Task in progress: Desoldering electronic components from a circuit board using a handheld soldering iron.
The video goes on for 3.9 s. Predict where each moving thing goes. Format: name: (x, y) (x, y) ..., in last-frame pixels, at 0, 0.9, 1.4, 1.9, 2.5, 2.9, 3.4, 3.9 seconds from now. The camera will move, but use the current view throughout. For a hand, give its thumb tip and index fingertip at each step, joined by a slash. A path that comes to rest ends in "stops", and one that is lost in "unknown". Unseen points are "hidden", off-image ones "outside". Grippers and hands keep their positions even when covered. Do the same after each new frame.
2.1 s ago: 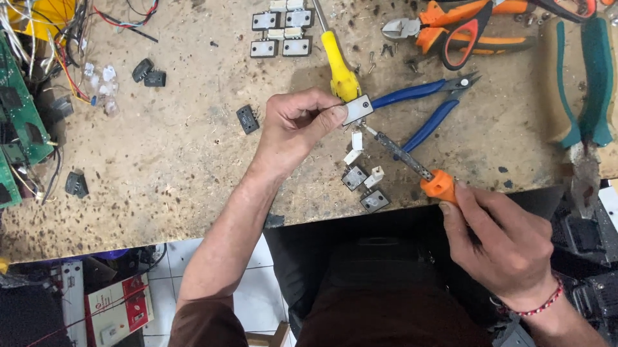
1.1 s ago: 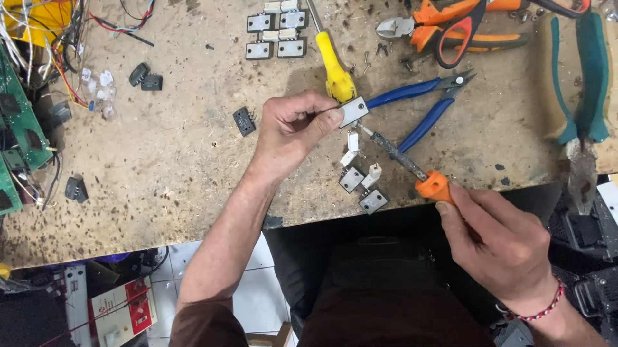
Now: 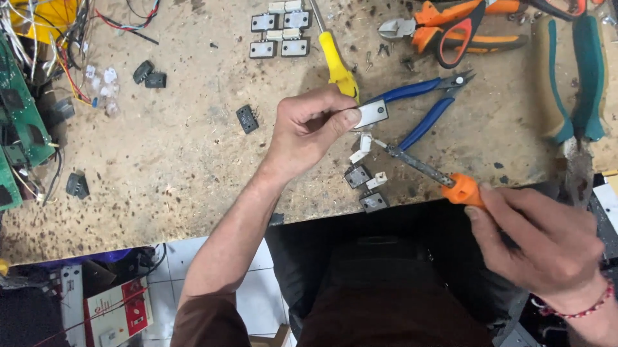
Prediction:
orange-handled soldering iron: (457, 187) (465, 164) (475, 162) (479, 170) (474, 164) (473, 158) (503, 148) hidden
metal-backed power transistor: (370, 114) (376, 112) (376, 112) (375, 125) (373, 109) (378, 111) (346, 95) (212, 135)
soldered cluster of transistors and white resistors: (365, 175) (365, 174) (368, 177) (368, 180) (371, 173) (378, 171) (381, 167) (381, 167)
left hand: (357, 117)/(360, 110) (363, 112)/(367, 109) (364, 113)/(366, 113) (360, 131)/(367, 124) (362, 118)/(364, 109) (366, 116)/(370, 114) (327, 100)/(332, 89) (197, 135)/(207, 140)
right hand: (475, 205)/(483, 193) (488, 184)/(493, 166) (500, 179)/(513, 163) (507, 200)/(514, 163) (496, 185)/(506, 162) (495, 179)/(506, 160) (531, 174)/(539, 152) unknown

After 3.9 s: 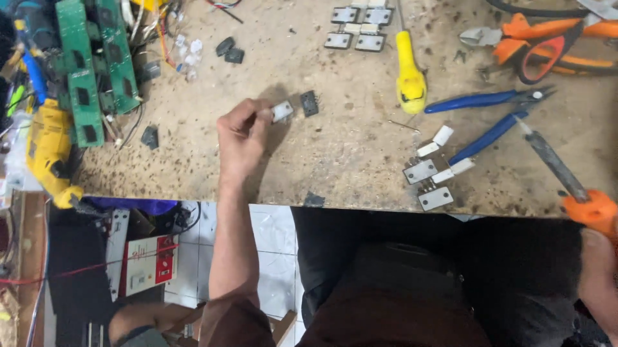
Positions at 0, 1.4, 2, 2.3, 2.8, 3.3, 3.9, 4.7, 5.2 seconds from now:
orange-handled soldering iron: hidden (556, 214) (497, 223) (486, 226) (476, 231) (482, 235) (483, 233) (479, 236) (479, 238)
soldered cluster of transistors and white resistors: (436, 171) (401, 153) (413, 163) (404, 156) (397, 160) (407, 161) (411, 164) stops
left hand: (268, 109)/(275, 115) (364, 162)/(367, 150) (383, 181)/(383, 181) (377, 182)/(374, 178) (381, 189)/(375, 183) (382, 189)/(384, 183) (384, 190)/(382, 184) stops

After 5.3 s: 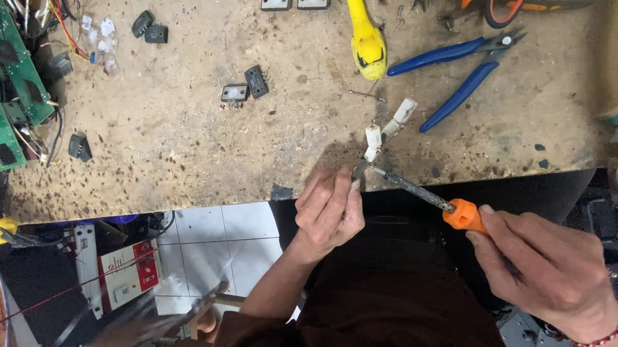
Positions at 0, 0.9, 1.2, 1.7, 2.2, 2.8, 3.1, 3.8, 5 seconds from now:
orange-handled soldering iron: (458, 211) (468, 215) (472, 212) (479, 207) (467, 212) (462, 215) (451, 213) (446, 224) (428, 219)
soldered cluster of transistors and white resistors: (378, 145) (385, 145) (389, 141) (381, 133) (376, 136) (366, 134) (368, 134) (371, 139) (351, 141)
left hand: (350, 179)/(349, 171) (353, 177)/(359, 176) (362, 174)/(364, 171) (357, 167)/(353, 164) (357, 169)/(353, 170) (367, 170)/(355, 161) (371, 171)/(358, 158) (379, 174)/(363, 168) (360, 175)/(351, 173)
right hand: (473, 229)/(485, 213) (484, 233)/(494, 216) (485, 237)/(499, 217) (494, 230)/(507, 215) (483, 230)/(495, 216) (473, 234)/(486, 208) (462, 233)/(473, 209) (452, 245)/(464, 220) (436, 242)/(443, 213)

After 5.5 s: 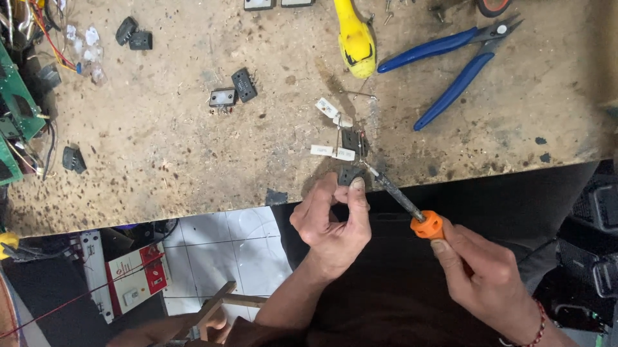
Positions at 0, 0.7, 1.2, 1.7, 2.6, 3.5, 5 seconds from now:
orange-handled soldering iron: (424, 222) (426, 217) (423, 217) (432, 220) (440, 226) (453, 229) (444, 242)
soldered cluster of transistors and white resistors: (345, 147) (344, 145) (345, 145) (348, 143) (363, 149) (375, 154) (388, 150)
left hand: (354, 181)/(343, 178) (352, 180)/(342, 177) (343, 180)/(338, 173) (347, 179)/(341, 177) (351, 182)/(362, 195) (353, 182)/(358, 183) (389, 188)/(372, 173)
right hand: (436, 247)/(434, 218) (436, 239)/(443, 210) (432, 238)/(441, 209) (441, 238)/(449, 210) (454, 255)/(456, 223) (469, 261)/(474, 224) (449, 280)/(464, 238)

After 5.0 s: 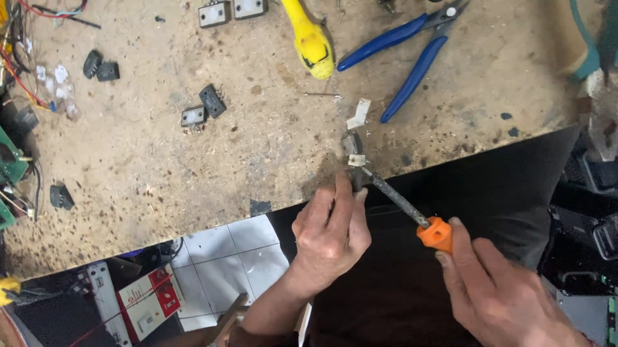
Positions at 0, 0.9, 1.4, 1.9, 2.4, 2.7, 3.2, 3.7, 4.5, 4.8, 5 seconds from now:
orange-handled soldering iron: (431, 229) (407, 234) (416, 230) (415, 229) (445, 208) (423, 217) (428, 205) (439, 198) (436, 201) (433, 202) (431, 204)
soldered cluster of transistors and white resistors: (355, 147) (342, 149) (345, 149) (347, 150) (345, 141) (341, 141) (343, 139) (340, 132) (333, 134) stops
left hand: (362, 186)/(343, 173) (357, 185)/(357, 177) (361, 187)/(354, 169) (363, 187)/(361, 183) (347, 175)/(354, 179) (344, 174)/(352, 179) (343, 174)/(352, 195) (329, 167)/(342, 190) (340, 164)/(337, 157) (340, 167)/(336, 162) (335, 166)/(335, 165)
right hand: (440, 267)/(448, 224) (411, 263)/(425, 234) (421, 257)/(438, 227) (427, 254)/(432, 224) (458, 238)/(466, 205) (435, 246)/(441, 211) (439, 226)/(446, 197) (452, 222)/(456, 193) (449, 220)/(454, 194) (443, 224)/(452, 194) (444, 223)/(451, 193)

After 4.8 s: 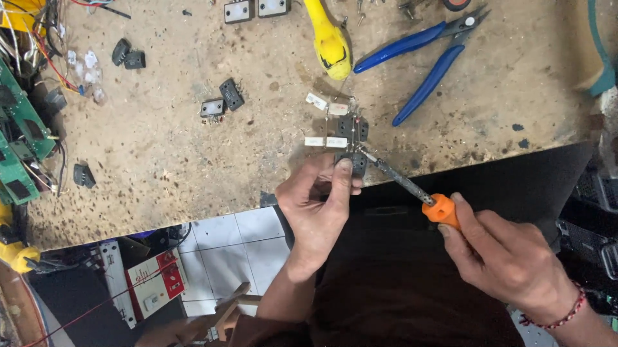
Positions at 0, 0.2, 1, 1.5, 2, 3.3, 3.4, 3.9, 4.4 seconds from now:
orange-handled soldering iron: (436, 205) (433, 207) (429, 200) (429, 201) (471, 182) (423, 192) stops
soldered cluster of transistors and white resistors: (341, 134) (339, 132) (343, 131) (345, 129) (345, 133) (322, 128) (329, 128) (334, 129) (337, 129)
left hand: (347, 164)/(344, 160) (342, 163)/(342, 163) (341, 161)/(342, 164) (341, 158)/(343, 168) (342, 160)/(344, 170) (300, 146)/(300, 131) (302, 145)/(302, 131) (311, 147)/(309, 131) (315, 151)/(312, 136)
right hand: (444, 227)/(454, 199) (444, 227)/(454, 198) (441, 220)/(452, 194) (440, 225)/(451, 195) (479, 208)/(496, 185) (438, 209)/(446, 185) (436, 211)/(444, 185) stops

